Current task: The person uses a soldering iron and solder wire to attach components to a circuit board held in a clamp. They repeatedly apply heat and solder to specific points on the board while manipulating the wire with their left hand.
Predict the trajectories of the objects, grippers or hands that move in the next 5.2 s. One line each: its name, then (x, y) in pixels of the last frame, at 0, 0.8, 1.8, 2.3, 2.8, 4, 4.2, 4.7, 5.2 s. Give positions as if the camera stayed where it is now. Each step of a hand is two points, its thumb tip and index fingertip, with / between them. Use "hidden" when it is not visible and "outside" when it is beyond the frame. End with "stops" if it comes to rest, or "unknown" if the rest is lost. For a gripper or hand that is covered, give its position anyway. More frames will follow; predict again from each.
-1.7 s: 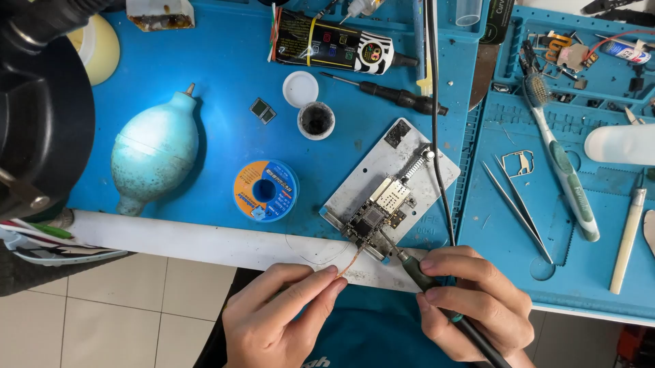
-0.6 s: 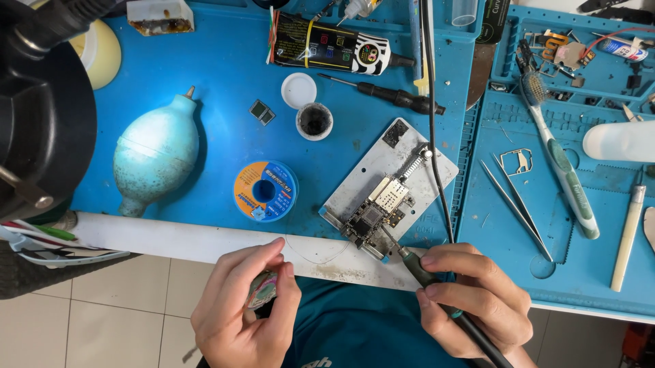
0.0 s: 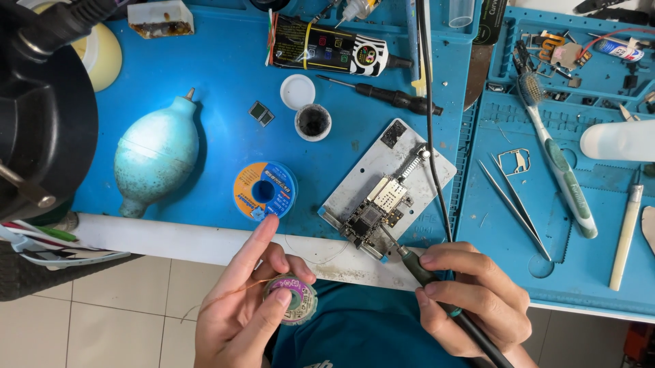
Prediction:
green and black soldering iron: (432, 286) (430, 291) (435, 294) (477, 285) (444, 295) (434, 292) (434, 291) (429, 292) (426, 294)
pale green spool of copper desoldering wick: (292, 301) (248, 308) (289, 288) (333, 290) (358, 273) (377, 235) stops
left hand: (285, 288)/(271, 222) (241, 291)/(229, 255) (286, 272)/(284, 243) (358, 259)/(356, 247) (371, 252)/(365, 246) (371, 247)/(369, 260) (371, 248)/(367, 263) (370, 248)/(360, 276) (368, 248)/(358, 276)
right hand: (423, 290)/(428, 290) (416, 294)/(423, 294) (422, 297)/(432, 301) (467, 291)/(480, 285) (434, 298)/(446, 297) (424, 294)/(431, 290) (422, 293)/(430, 290) (412, 293)/(422, 298) (409, 295)/(413, 301)

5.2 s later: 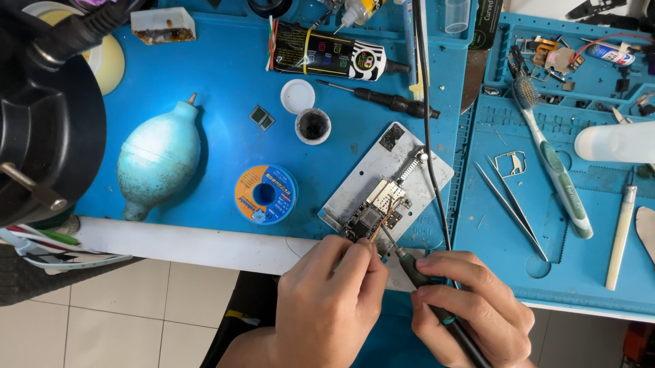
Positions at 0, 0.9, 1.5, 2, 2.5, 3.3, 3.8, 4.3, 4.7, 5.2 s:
left hand: (369, 247)/(360, 274) (371, 247)/(372, 248) stops

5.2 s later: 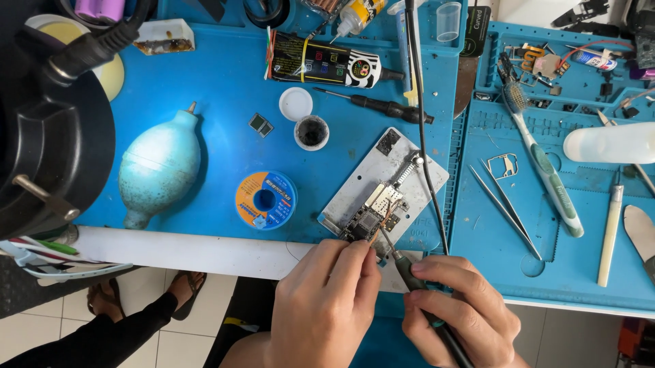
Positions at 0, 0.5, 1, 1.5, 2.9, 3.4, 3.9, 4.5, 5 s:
green and black soldering iron: (422, 293) (422, 295) (424, 298) (470, 286) (489, 272) (500, 271) (444, 286) (463, 260) (460, 289)
pale green spool of copper desoldering wick: (374, 238) (373, 239) (373, 241) (310, 218) (244, 162) stops
left hand: (370, 253)/(368, 252) (370, 254)/(368, 251) (369, 261)/(368, 254) (308, 248)/(302, 218) (348, 267)/(347, 269) (324, 281)/(325, 293) (363, 295)/(360, 294) (371, 278)/(365, 270) (377, 270)/(372, 274)
right hand: (402, 297)/(409, 298) (404, 298)/(408, 299) (407, 301)/(412, 306) (454, 285)/(471, 284) (467, 271)/(487, 269) (487, 274)/(506, 269) (420, 296)/(411, 291) (446, 271)/(435, 275) (453, 300)/(461, 292)

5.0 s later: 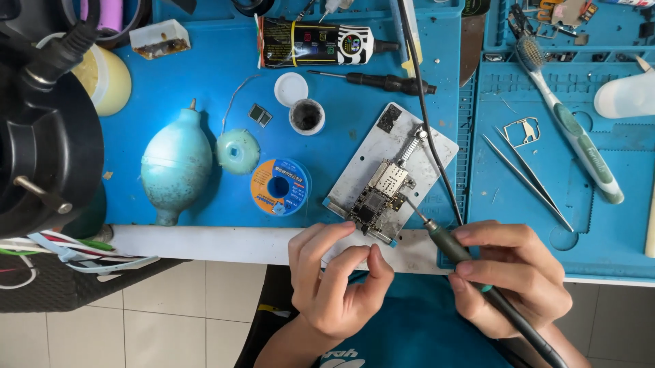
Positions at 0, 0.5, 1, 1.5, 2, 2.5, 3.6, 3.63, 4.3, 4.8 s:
green and black soldering iron: (464, 263) (444, 275) stops
right hand: (456, 275)/(465, 266) (434, 282)/(451, 274) (426, 282)/(439, 279) stops

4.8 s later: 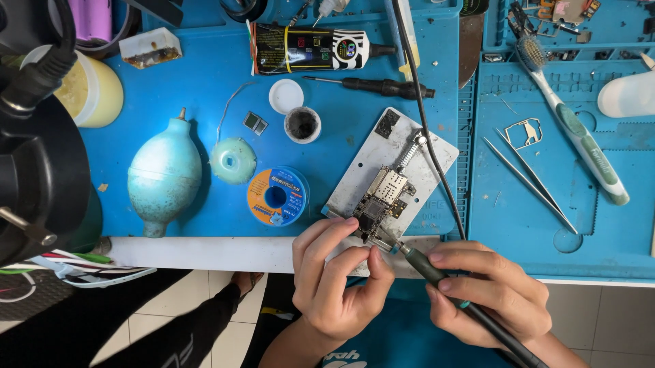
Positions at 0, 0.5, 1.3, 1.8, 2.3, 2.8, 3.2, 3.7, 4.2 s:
green and black soldering iron: (442, 283) (442, 280) (442, 281) (442, 281) (452, 281) (489, 272) (488, 270) (489, 277) (503, 266)
pale green spool of copper desoldering wick: (232, 160) (232, 160) (232, 160) (232, 160) (232, 160) (232, 160) (232, 160) (225, 160) (211, 159)
left hand: (371, 247)/(368, 252) (373, 242)/(369, 248) (375, 241)/(371, 247) (374, 245)/(371, 250) (367, 282)/(350, 272) (246, 238)/(249, 216) (200, 190)/(205, 173) (194, 132)/(219, 160) (204, 183)/(221, 177)
right hand: (430, 290)/(442, 284) (432, 287)/(445, 283) (430, 286)/(443, 283) (432, 287)/(445, 282) (440, 288)/(455, 282) (472, 273)/(495, 268) (476, 271)/(498, 264) (474, 278)/(496, 273) (520, 277)/(520, 251)

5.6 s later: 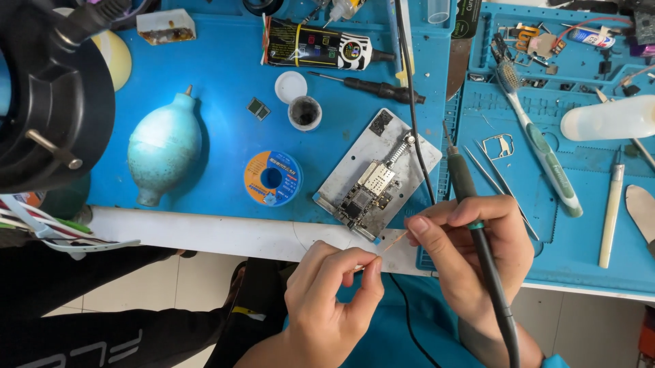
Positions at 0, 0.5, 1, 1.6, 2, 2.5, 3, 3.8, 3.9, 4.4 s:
green and black soldering iron: (473, 213) (460, 217) (460, 235) (456, 216) (447, 205) (445, 194) (496, 218) (430, 273) stops
pale green spool of copper desoldering wick: (362, 267) (377, 255) (385, 260) (378, 246) (374, 237) (378, 225) (355, 242) (318, 268) stops
left hand: (375, 259)/(373, 257) (386, 252)/(383, 239) (380, 261)/(380, 267) (360, 255)/(363, 272) (356, 250)/(358, 256) (374, 232)/(369, 227) (362, 238)/(358, 235) (358, 235)/(359, 245) stops
right hand: (416, 222)/(455, 222) (406, 235)/(443, 236) (410, 249)/(449, 252) (406, 232)/(440, 222) (393, 224)/(427, 213) (397, 214)/(420, 205) (460, 223)/(479, 223) (414, 281)/(437, 274) (415, 279)/(437, 273) (413, 275)/(435, 271)

